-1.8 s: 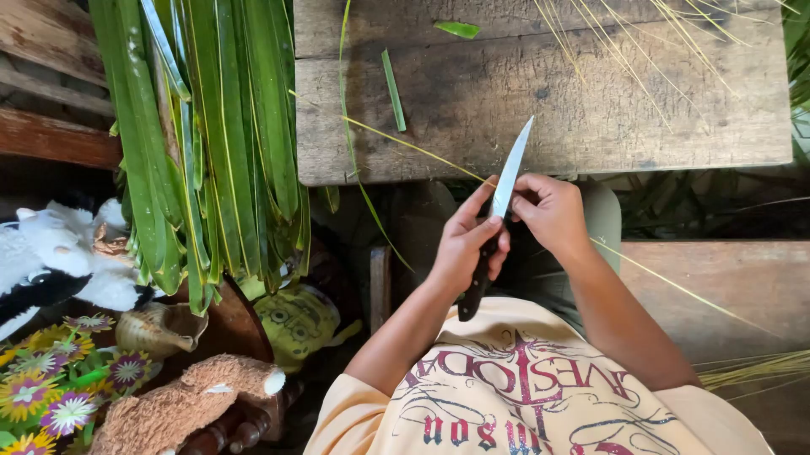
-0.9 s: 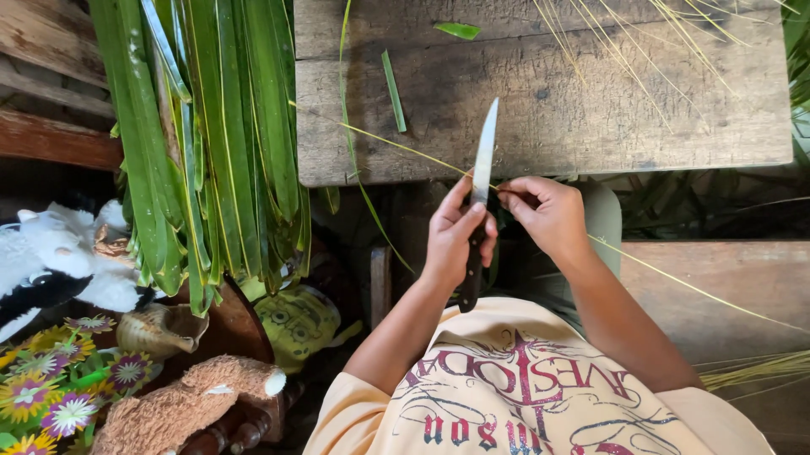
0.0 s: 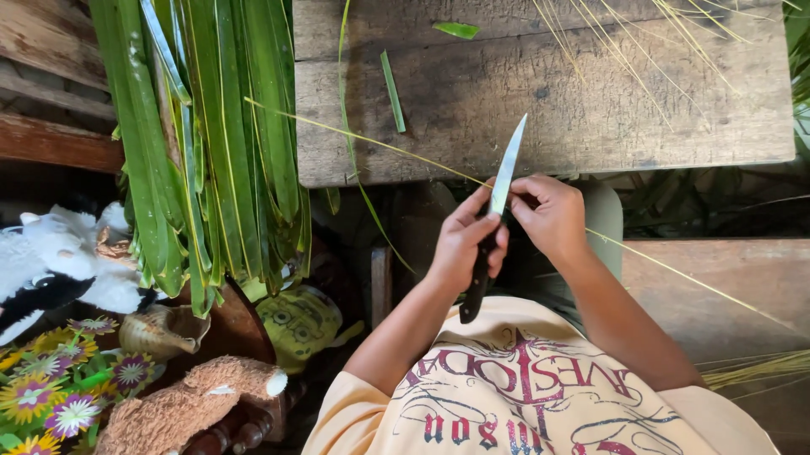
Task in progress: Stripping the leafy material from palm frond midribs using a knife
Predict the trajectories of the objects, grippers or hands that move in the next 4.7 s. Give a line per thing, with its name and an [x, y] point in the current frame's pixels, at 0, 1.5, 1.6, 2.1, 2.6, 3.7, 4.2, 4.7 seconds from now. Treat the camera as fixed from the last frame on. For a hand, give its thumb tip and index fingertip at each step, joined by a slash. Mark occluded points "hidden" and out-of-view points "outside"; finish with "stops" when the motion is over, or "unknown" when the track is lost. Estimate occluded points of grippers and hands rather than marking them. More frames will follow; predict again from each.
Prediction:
black-handled knife: [495, 216] [431, 183] [440, 186] [475, 202] [470, 201] [483, 213] [440, 190] [452, 197]
left hand: [497, 215]/[493, 180] [436, 184]/[419, 153] [445, 189]/[423, 154] [478, 200]/[472, 168] [474, 199]/[468, 166] [482, 214]/[476, 175] [445, 191]/[423, 156] [458, 199]/[436, 163]

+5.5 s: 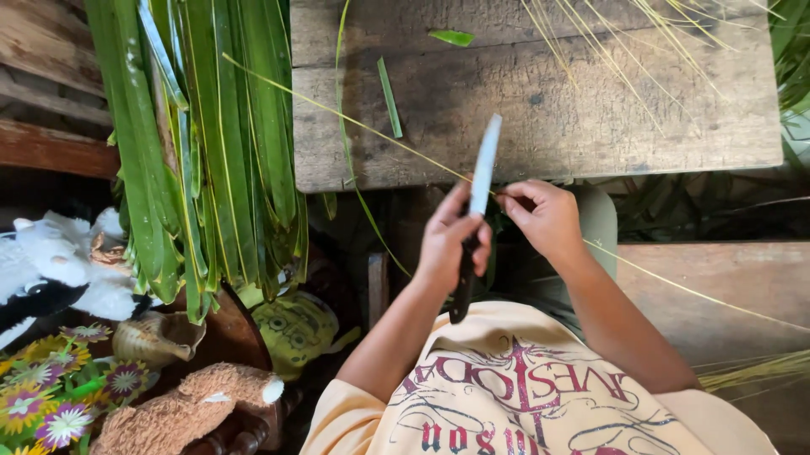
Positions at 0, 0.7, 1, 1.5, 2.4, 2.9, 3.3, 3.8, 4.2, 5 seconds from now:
black-handled knife: [477, 216] [490, 224] [473, 215] [477, 214] [490, 220] [478, 212] [459, 204] [449, 199] [455, 204] [491, 225]
left hand: [478, 216]/[468, 177] [492, 222]/[485, 183] [477, 213]/[469, 177] [480, 213]/[471, 177] [492, 220]/[485, 177] [481, 213]/[473, 176] [464, 203]/[459, 171] [453, 197]/[447, 169] [456, 203]/[445, 169] [492, 226]/[487, 183]

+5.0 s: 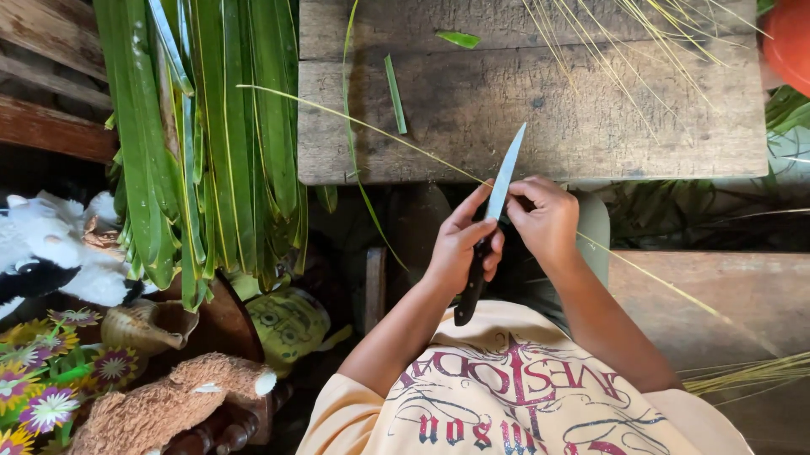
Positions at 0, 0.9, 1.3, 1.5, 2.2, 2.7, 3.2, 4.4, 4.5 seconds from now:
black-handled knife: [492, 221] [483, 215] [459, 204] [492, 223] [456, 199] [458, 199] [418, 190] [429, 187] [402, 184]
thin yellow palm midrib: [516, 201] [530, 205] [532, 203] [531, 206] [534, 206] [531, 205] [535, 210] [529, 217] [531, 216]
left hand: [494, 222]/[489, 180] [484, 214]/[482, 182] [465, 203]/[446, 167] [495, 223]/[488, 182] [461, 197]/[454, 164] [461, 198]/[452, 165] [420, 187]/[400, 161] [433, 188]/[414, 157] [405, 181]/[380, 155]

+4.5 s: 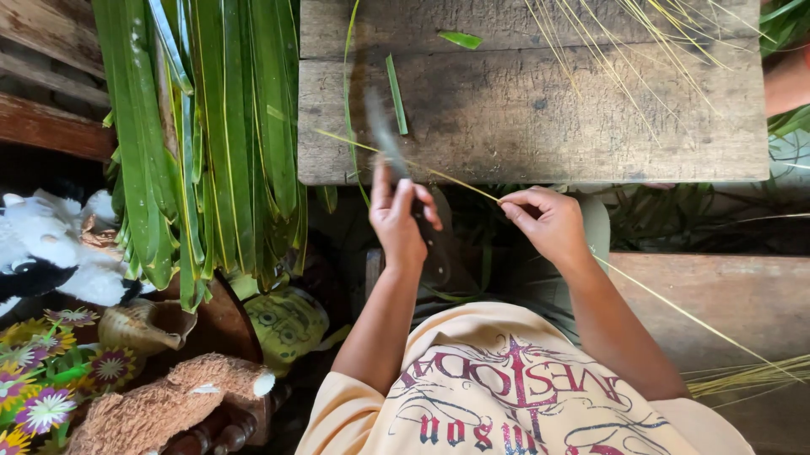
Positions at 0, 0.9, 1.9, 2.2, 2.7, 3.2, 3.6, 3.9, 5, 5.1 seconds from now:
black-handled knife: [404, 186] [474, 208] [518, 179] [514, 184] [522, 206] [495, 190] [493, 192] [480, 181] [482, 189] [460, 174]
thin yellow palm midrib: [534, 219] [684, 161] [460, 104] [469, 114] [477, 129] [469, 144] [466, 145] [477, 160] [475, 161] [477, 167]
left hand: [407, 183]/[382, 156] [472, 229]/[462, 175] [518, 185]/[525, 148] [513, 188]/[518, 155] [521, 209]/[524, 167] [493, 192]/[495, 161] [490, 193]/[490, 161] [481, 185]/[477, 148] [483, 191]/[482, 161] [463, 176]/[450, 137]
right hand: [505, 206]/[502, 202] [605, 157]/[603, 157] [568, 193]/[556, 195] [536, 189]/[528, 179] [533, 191]/[523, 186] [526, 192]/[518, 188] [525, 193]/[516, 190] [511, 200]/[513, 186] [518, 193]/[511, 190] [518, 194]/[513, 189]

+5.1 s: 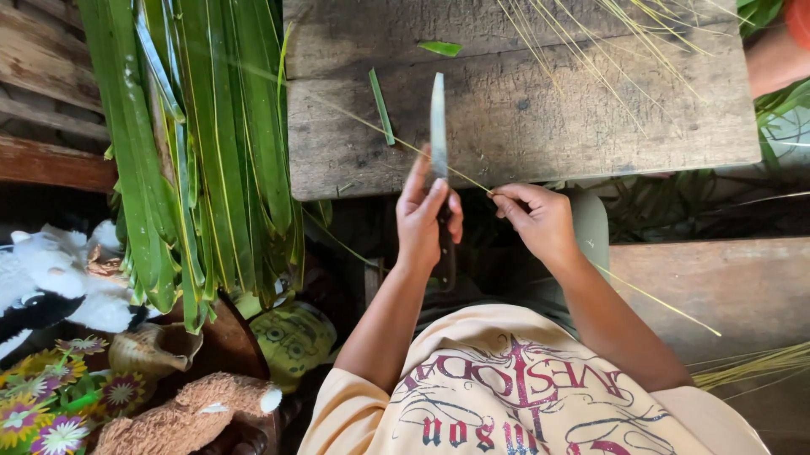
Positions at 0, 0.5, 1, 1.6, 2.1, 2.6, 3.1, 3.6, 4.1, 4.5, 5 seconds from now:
black-handled knife: [440, 181] [488, 211] [475, 200] [468, 196] [463, 193] [473, 202] [472, 201] [455, 195] [466, 200] [457, 194] [435, 186]
thin yellow palm midrib: [458, 173] [440, 147] [443, 156] [446, 159] [442, 154] [450, 160] [455, 163] [450, 166] [459, 174] stops
left hand: [444, 183]/[428, 146] [487, 213]/[481, 173] [474, 200]/[470, 164] [468, 197]/[464, 167] [465, 193]/[457, 163] [474, 203]/[464, 166] [471, 201]/[464, 168] [458, 193]/[447, 159] [467, 199]/[459, 166] [460, 192]/[452, 160] [439, 186]/[415, 153]

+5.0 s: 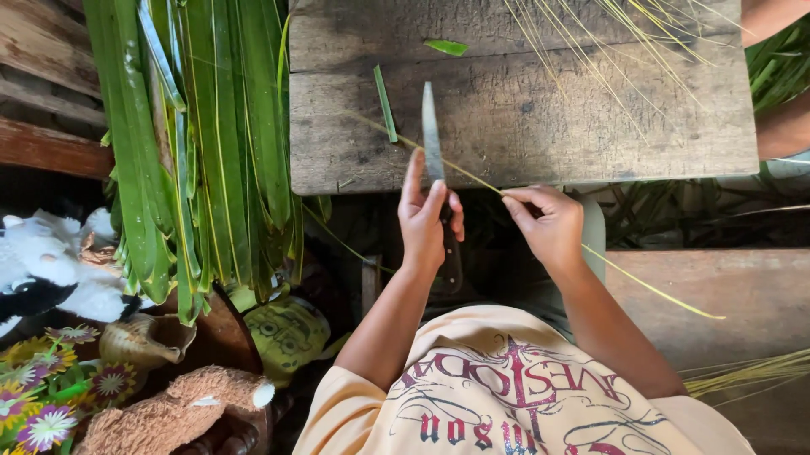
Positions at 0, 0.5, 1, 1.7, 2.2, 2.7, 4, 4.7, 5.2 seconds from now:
black-handled knife: [438, 186] [451, 193] [476, 209] [434, 185] [457, 199] [434, 188] [490, 217] [474, 208] [465, 201]
thin yellow palm midrib: [468, 174] [455, 165] [456, 163] [460, 169] [463, 172] [463, 176] [482, 180] [476, 177] [465, 169]
left hand: [441, 185]/[418, 152] [453, 191]/[437, 153] [475, 208]/[469, 171] [436, 182]/[426, 150] [458, 197]/[449, 165] [436, 186]/[423, 156] [489, 221]/[484, 179] [473, 208]/[469, 173] [465, 201]/[458, 166]
right hand: [506, 197]/[504, 192] [499, 195]/[498, 189] [497, 189]/[494, 185] [500, 193]/[496, 188] [496, 191]/[493, 186] [496, 196]/[495, 191] [502, 193]/[496, 196] [502, 196]/[497, 194] [490, 193]/[487, 185]

